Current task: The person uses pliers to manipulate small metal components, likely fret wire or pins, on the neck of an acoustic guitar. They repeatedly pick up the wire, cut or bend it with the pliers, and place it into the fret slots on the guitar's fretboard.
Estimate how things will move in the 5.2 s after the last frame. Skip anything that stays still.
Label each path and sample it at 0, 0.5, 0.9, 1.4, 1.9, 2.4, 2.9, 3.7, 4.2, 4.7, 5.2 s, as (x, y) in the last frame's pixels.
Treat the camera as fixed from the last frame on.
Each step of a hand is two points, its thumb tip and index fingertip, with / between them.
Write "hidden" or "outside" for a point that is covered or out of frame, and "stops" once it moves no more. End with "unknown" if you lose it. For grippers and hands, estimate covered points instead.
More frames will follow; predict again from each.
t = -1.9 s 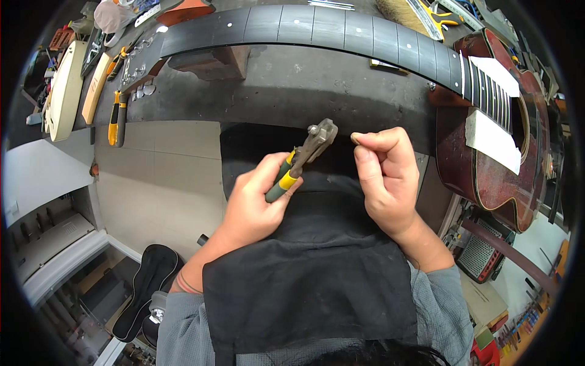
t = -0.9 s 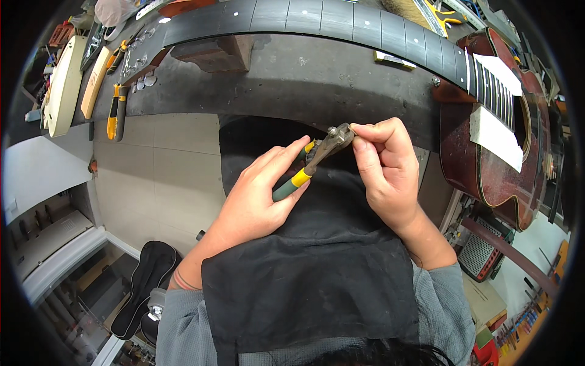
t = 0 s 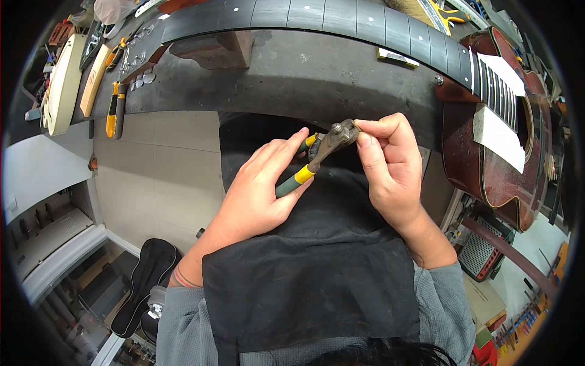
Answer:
green-handled fret tang nippers: (314, 156) (312, 157) (292, 149) (289, 120) (334, 78) stops
yellow and black end-cutting pliers: (117, 102) (117, 102) (117, 102) (117, 102) (117, 102) (117, 102) (126, 90) (222, 183) (218, 179) (217, 182) (234, 201)
short piece of fret wire: (356, 127) (353, 129) (355, 121) (355, 125) (379, 114) (386, 117) (342, 139) (275, 174) (280, 174) (275, 172) (266, 191)
left hand: (305, 179)/(307, 129) (308, 180)/(309, 142) (303, 171)/(286, 149) (283, 152)/(263, 98) (332, 119)/(305, 52) (301, 122)/(274, 65) (125, 118)/(112, 97) (211, 193)/(209, 165) (197, 184)/(193, 147) (194, 190)/(193, 152) (214, 213)/(219, 182)
right hand: (358, 137)/(356, 126) (354, 140)/(353, 128) (356, 130)/(353, 118) (359, 134)/(344, 130) (385, 116)/(389, 112) (392, 122)/(395, 118) (345, 141)/(346, 140) (283, 179)/(281, 173) (290, 179)/(284, 171) (287, 177)/(283, 171) (278, 197)/(279, 192)

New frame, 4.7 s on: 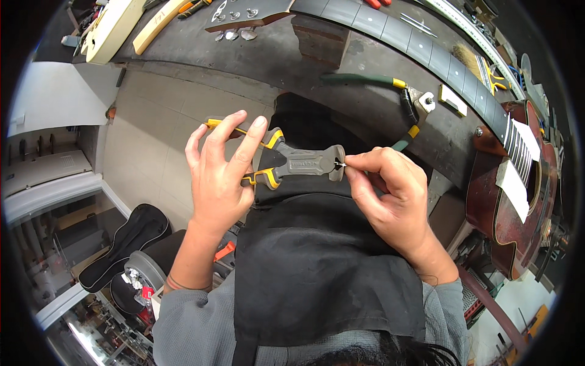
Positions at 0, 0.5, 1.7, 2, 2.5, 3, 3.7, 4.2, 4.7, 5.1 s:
green-handled fret tang nippers: (406, 107) (406, 107) (406, 107) (406, 107) (406, 107) (337, 148) (353, 158) (375, 161) (368, 165) (360, 156)
yellow and black end-cutting pliers: (271, 159) (274, 185) (173, 86) (185, 40) (185, 48) stops
short piece of fret wire: (343, 165) (324, 181) (320, 215) (333, 217) (419, 178) (437, 163) (420, 149) (423, 153) (417, 152) (418, 154)
left hand: (240, 160)/(264, 122) (247, 192)/(266, 162) (186, 92)/(177, 90) (194, 49)/(175, 37) (389, 174)/(393, 85) (310, 171)/(333, 124) (347, 173)/(360, 142) (341, 179)/(373, 138) (346, 179)/(364, 146) (355, 171)/(355, 150)
right hand: (350, 173)/(353, 165) (332, 190)/(338, 184) (326, 219)/(329, 214) (338, 220)/(340, 212) (415, 181)/(418, 174) (441, 164)/(430, 160) (424, 153)/(416, 147) (425, 157)/(421, 147) (415, 162)/(417, 152) (418, 160)/(418, 151)

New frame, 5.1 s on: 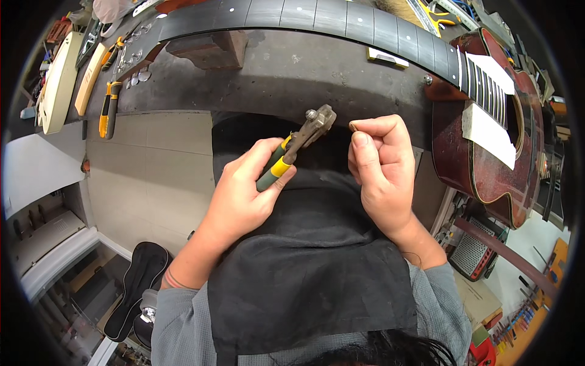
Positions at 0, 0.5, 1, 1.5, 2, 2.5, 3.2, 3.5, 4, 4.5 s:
green-handled fret tang nippers: (291, 151) (303, 159) (303, 159) (283, 152) (305, 159) (305, 161) (303, 167) (262, 146) (280, 99) (311, 103)
short piece of fret wire: (354, 129) (351, 131) (349, 131) (355, 128) (353, 131) (350, 131) (346, 135) (350, 134) (345, 160) (372, 171)
left hand: (293, 167)/(288, 145) (298, 181)/(300, 133) (302, 181)/(301, 139) (292, 165)/(288, 142) (299, 181)/(301, 133) (304, 183)/(301, 136) (302, 180)/(298, 155) (287, 164)/(279, 156) (345, 163)/(328, 122) (368, 186)/(357, 138)
right hand: (356, 137)/(353, 126) (353, 140)/(350, 130) (350, 140)/(348, 130) (354, 139)/(354, 128) (353, 143)/(353, 131) (351, 139)/(350, 131) (345, 143)/(347, 133) (351, 140)/(343, 136) (353, 194)/(361, 127) (358, 207)/(380, 141)

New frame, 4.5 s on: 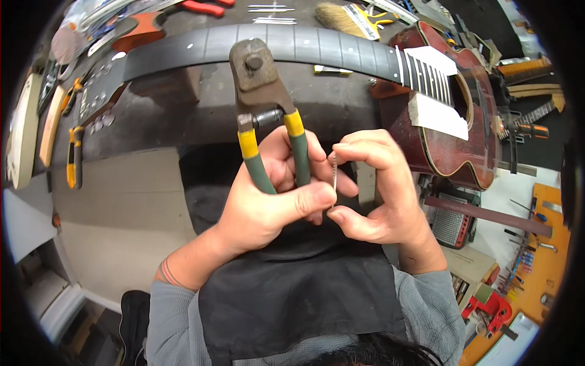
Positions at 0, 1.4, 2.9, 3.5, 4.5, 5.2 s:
green-handled fret tang nippers: (270, 126) (358, 181) (358, 174) (355, 173) (357, 178) (349, 172)
short piece of fret wire: (335, 176) (417, 97) (420, 97) (422, 97) (424, 97) (434, 97)
left hand: (334, 190)/(315, 149) (331, 181)/(352, 150) (327, 179)/(347, 144) (326, 175)/(344, 141) (329, 178)/(348, 144) (329, 169)/(349, 134)
right hand: (329, 210)/(336, 148) (411, 105)/(404, 54) (418, 108)/(400, 54) (416, 108)/(400, 54) (419, 110)/(400, 53) (420, 123)/(415, 89)

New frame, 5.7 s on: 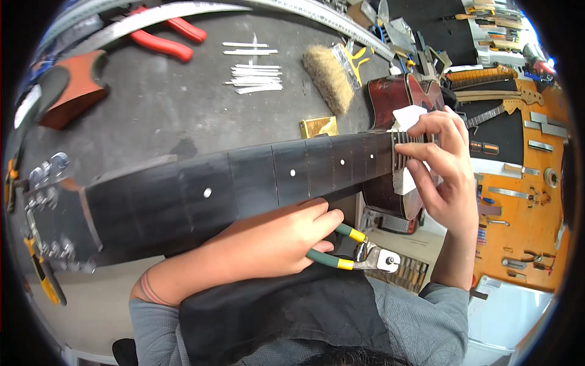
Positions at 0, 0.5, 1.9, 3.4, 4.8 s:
green-handled fret tang nippers: (356, 251) (271, 286) hidden (316, 254) (348, 243)
short piece of fret wire: (399, 152) (391, 142) (383, 146) (363, 241) (401, 149)
left hand: (328, 250)/(337, 223) (282, 283)/(271, 253) unknown
right hand: (416, 163)/(409, 149) (333, 45)/(329, 25) (388, 174)/(396, 121) (356, 256)/(374, 219) (399, 173)/(408, 128)

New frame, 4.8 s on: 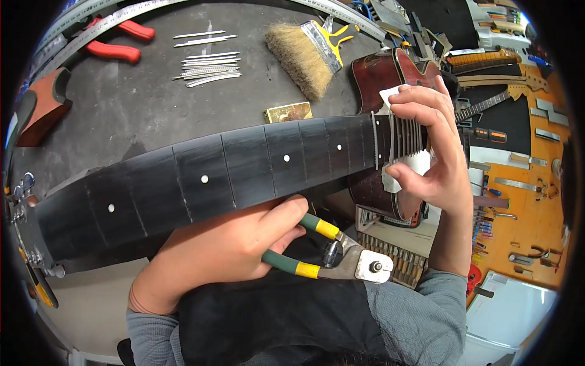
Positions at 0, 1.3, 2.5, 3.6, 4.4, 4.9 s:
green-handled fret tang nippers: (325, 252) (330, 249) (323, 239) (315, 219) (314, 221) (252, 248)
short piece of fret wire: (392, 137) (389, 139) (381, 139) (379, 129) (407, 126) (381, 234)
left hand: (296, 238)/(306, 212) (296, 242)/(304, 210) (290, 228)/(294, 204) (288, 216)/(286, 192) (288, 215)/(284, 194) (262, 237)/(273, 220)
right hand: (390, 166)/(398, 111) (389, 170)/(390, 112) (400, 167)/(388, 149) (383, 158)/(381, 96) (407, 155)/(421, 90) (377, 246)/(365, 208)

